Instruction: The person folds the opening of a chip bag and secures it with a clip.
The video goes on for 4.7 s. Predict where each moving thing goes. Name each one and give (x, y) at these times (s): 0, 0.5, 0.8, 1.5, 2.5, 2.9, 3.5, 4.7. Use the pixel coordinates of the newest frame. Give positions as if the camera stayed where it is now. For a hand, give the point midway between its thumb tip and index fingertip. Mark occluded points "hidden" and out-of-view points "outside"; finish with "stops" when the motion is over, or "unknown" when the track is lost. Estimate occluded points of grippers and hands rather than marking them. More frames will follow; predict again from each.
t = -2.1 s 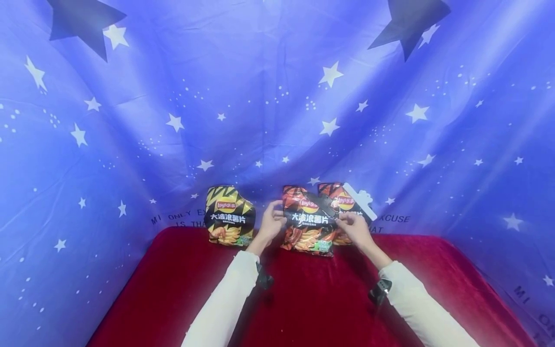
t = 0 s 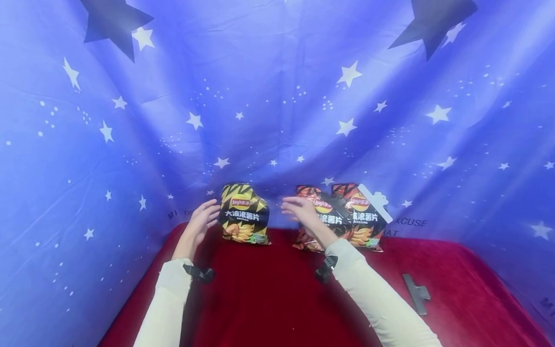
yellow and black chip bag: (245, 215) (245, 215) (245, 215) (246, 212) (287, 209) (304, 222) (314, 236) (312, 240)
left hand: (223, 204) (226, 209) (227, 209) (229, 207) (265, 207) (283, 218) (294, 231) (294, 233)
right hand: (290, 202) (279, 214) (275, 216) (278, 213) (326, 207) (342, 223) (351, 234) (347, 238)

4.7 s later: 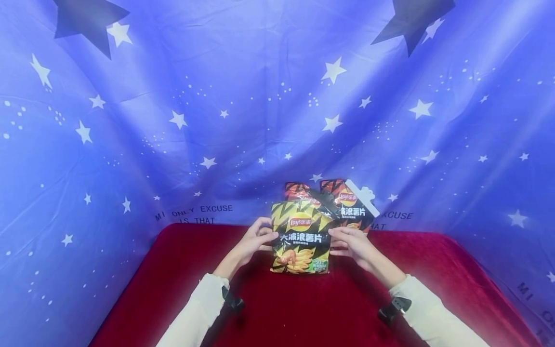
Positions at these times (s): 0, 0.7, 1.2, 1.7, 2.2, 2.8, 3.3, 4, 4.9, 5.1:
left hand: (283, 231) (281, 211) (307, 206) (310, 206) (309, 206) (307, 206) (306, 206) (305, 209) (310, 209) (311, 210)

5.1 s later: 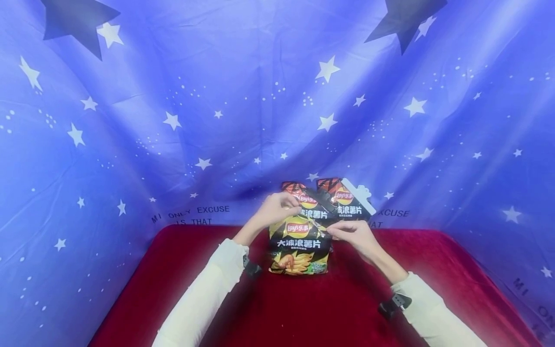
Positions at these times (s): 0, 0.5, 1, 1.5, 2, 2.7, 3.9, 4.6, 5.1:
right hand: (336, 230) (330, 227) (328, 228) (327, 230) (326, 231) (326, 229) (329, 229) (335, 224) (355, 223)

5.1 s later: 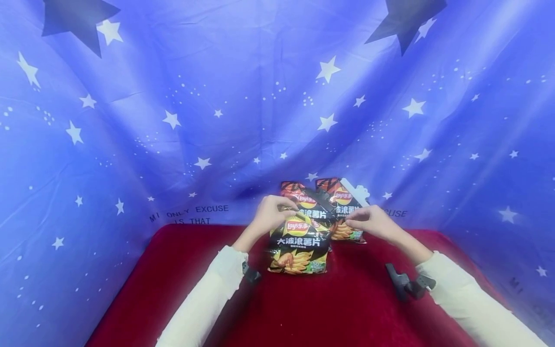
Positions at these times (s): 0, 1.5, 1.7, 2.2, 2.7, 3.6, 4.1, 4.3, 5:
black bag clip: (398, 281) (398, 281) (398, 281) (398, 281) (396, 282) (387, 272) (370, 252) (362, 241) (342, 219)
right hand: (354, 223) (417, 272) (417, 275) (408, 276) (405, 276) (396, 267) (380, 244) (373, 236) (354, 212)

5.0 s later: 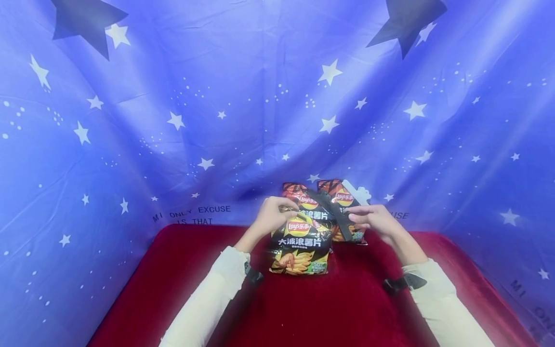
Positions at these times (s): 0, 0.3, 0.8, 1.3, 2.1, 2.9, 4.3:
black bag clip: (343, 220) (341, 218) (337, 214) (335, 213) (328, 212) (325, 212) (319, 216)
right hand: (355, 213) (351, 210) (345, 208) (344, 206) (341, 207) (338, 205) (330, 208)

